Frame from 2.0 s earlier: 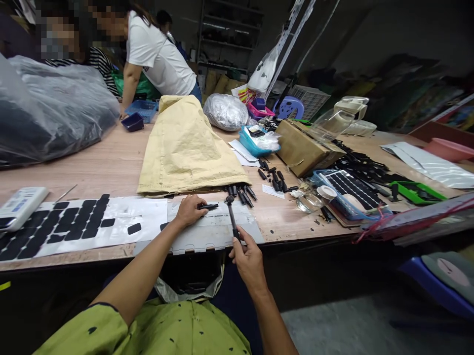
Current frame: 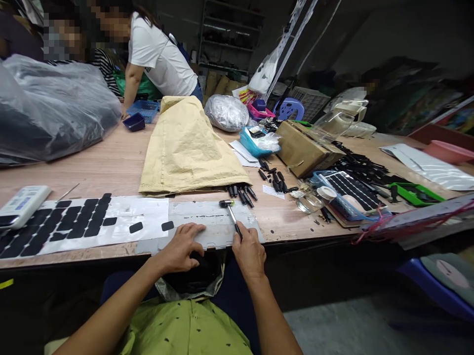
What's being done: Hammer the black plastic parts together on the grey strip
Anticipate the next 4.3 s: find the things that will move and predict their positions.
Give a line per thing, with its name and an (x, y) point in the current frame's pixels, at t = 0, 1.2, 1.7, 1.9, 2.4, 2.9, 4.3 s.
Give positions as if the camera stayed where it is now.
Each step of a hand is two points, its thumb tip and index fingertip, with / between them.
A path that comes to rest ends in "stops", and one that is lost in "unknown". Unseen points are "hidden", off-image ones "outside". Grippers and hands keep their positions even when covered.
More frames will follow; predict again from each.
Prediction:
small hammer with black handle: (235, 222) (234, 222) (230, 223) (228, 223) (223, 224) (229, 223) (239, 222)
left hand: (197, 266)/(202, 261) (213, 187)/(214, 186) (209, 212)/(211, 207) (209, 211)/(209, 209) (208, 211)/(210, 208) (207, 212)/(208, 209) (207, 190)/(210, 194)

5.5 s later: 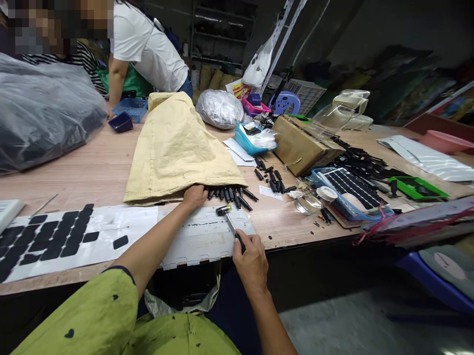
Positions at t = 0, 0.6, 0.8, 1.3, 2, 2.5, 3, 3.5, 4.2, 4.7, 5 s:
small hammer with black handle: (233, 229) (233, 229) (233, 230) (230, 233) (213, 234) (231, 231) (230, 230) (230, 230) (233, 229) (221, 227) (215, 228)
black plastic part: hidden (204, 196) (203, 203) (201, 218) (198, 216) (201, 218) (200, 247) hidden hidden hidden hidden
left hand: (207, 190)/(205, 191) (202, 199)/(201, 196) (203, 208)/(201, 205) (197, 220)/(198, 217) (198, 220)/(200, 217) (198, 220)/(198, 219) (196, 251)/(199, 245) (195, 252)/(196, 247) (203, 208)/(204, 205) (199, 214)/(203, 210) (200, 215)/(203, 210)
right hand: (239, 240)/(236, 230) (239, 240)/(237, 230) (237, 239)/(237, 230) (233, 241)/(231, 236) (219, 245)/(214, 236) (236, 240)/(234, 232) (235, 239)/(234, 230) (235, 239)/(234, 230) (237, 238)/(236, 230) (225, 235)/(221, 226) (220, 233)/(215, 222)

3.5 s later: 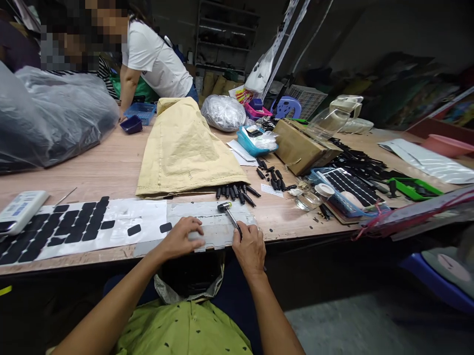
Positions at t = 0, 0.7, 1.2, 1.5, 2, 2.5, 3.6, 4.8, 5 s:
small hammer with black handle: (234, 223) (237, 222) (226, 218) (220, 219) (222, 218) (226, 219) (220, 224) (231, 219) (232, 218)
black plastic part: hidden (212, 198) (208, 204) (208, 204) (208, 205) (208, 206) (208, 207) (211, 203) (209, 199)
left hand: (202, 240)/(203, 236) (209, 202)/(209, 200) (205, 208)/(208, 204) (206, 209)/(208, 204) (206, 209)/(208, 206) (203, 208)/(208, 205) (207, 213)/(210, 208) (207, 204)/(209, 204) (205, 198)/(207, 201)
right hand: (239, 230)/(238, 223) (240, 229)/(239, 223) (230, 225)/(226, 218) (225, 223)/(220, 213) (226, 224)/(221, 214) (229, 224)/(226, 215) (226, 229)/(221, 219) (233, 224)/(232, 217) (233, 224)/(233, 218)

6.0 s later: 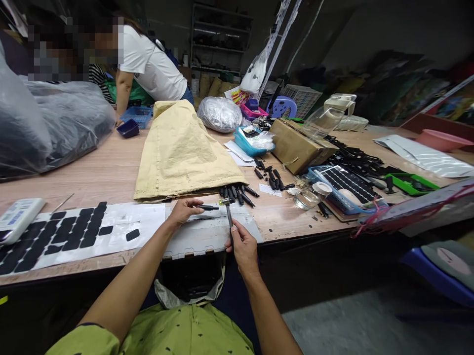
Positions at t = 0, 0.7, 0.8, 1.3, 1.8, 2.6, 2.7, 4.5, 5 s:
small hammer with black handle: (230, 221) (231, 221) (230, 221) (219, 226) (219, 226) (230, 219) (230, 220) (233, 216) (233, 217)
black plastic part: (207, 207) (207, 214) (206, 214) (203, 211) (204, 211) (200, 255) (195, 273) hidden hidden
pale yellow cloth: (183, 152) (183, 152) (183, 152) (183, 152) (183, 152) (183, 152) (183, 152) (184, 140) (183, 146)
left hand: (205, 211)/(204, 203) (201, 220)/(205, 209) (203, 218)/(205, 211) (204, 215)/(205, 212) (204, 216)/(205, 212) (196, 260)/(201, 254) (191, 275)/(197, 270) (185, 170)/(186, 170) unknown
right hand: (232, 227)/(231, 220) (232, 226)/(231, 219) (231, 227)/(231, 220) (223, 233)/(219, 222) (223, 232)/(218, 222) (235, 228)/(233, 220) (234, 228)/(233, 220) (237, 226)/(235, 220) (238, 226)/(235, 220)

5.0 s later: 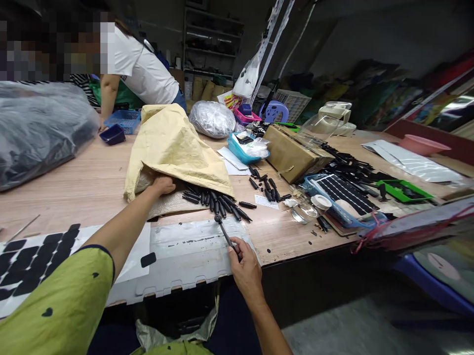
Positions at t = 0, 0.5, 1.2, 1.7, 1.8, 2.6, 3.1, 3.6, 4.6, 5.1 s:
small hammer with black handle: (227, 237) (227, 236) (215, 245) (207, 247) (205, 249) (226, 239) (224, 238) (224, 237) (224, 242) (212, 251)
black plastic part: hidden hidden (197, 230) (195, 229) (195, 230) (196, 258) hidden hidden hidden hidden
black plastic part: hidden hidden (184, 215) (184, 215) (184, 215) (184, 215) (184, 215) (184, 215) (194, 235) (193, 235)
right hand: (232, 248)/(230, 240) (232, 248)/(229, 240) (221, 255)/(215, 241) (213, 259)/(206, 245) (212, 260)/(205, 246) (229, 245)/(229, 236) (229, 245)/(229, 235) (229, 245)/(229, 236) (226, 249)/(224, 242) (215, 259)/(210, 243)

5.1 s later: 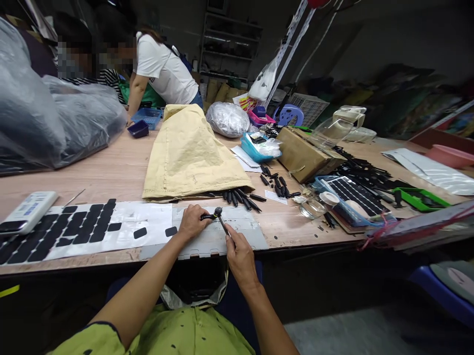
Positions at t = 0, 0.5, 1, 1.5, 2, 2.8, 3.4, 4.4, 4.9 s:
small hammer with black handle: (226, 230) (227, 226) (234, 221) stops
black plastic part: hidden hidden hidden hidden hidden (210, 196) (208, 213) (207, 213) (208, 223)
left hand: (211, 219)/(210, 216) (210, 219)/(209, 217) (211, 227)/(210, 223) (197, 283)/(202, 274) (201, 193)/(203, 199) (206, 200)/(207, 198) (206, 216)/(207, 213) (206, 216)/(206, 214) (208, 228)/(208, 224)
right hand: (229, 236)/(224, 223) (231, 232)/(228, 221) (239, 228)/(237, 218) (239, 228)/(237, 218) (240, 229)/(237, 218) (239, 228)/(237, 217) (237, 229)/(234, 219) (235, 228)/(232, 218) (239, 226)/(238, 217)

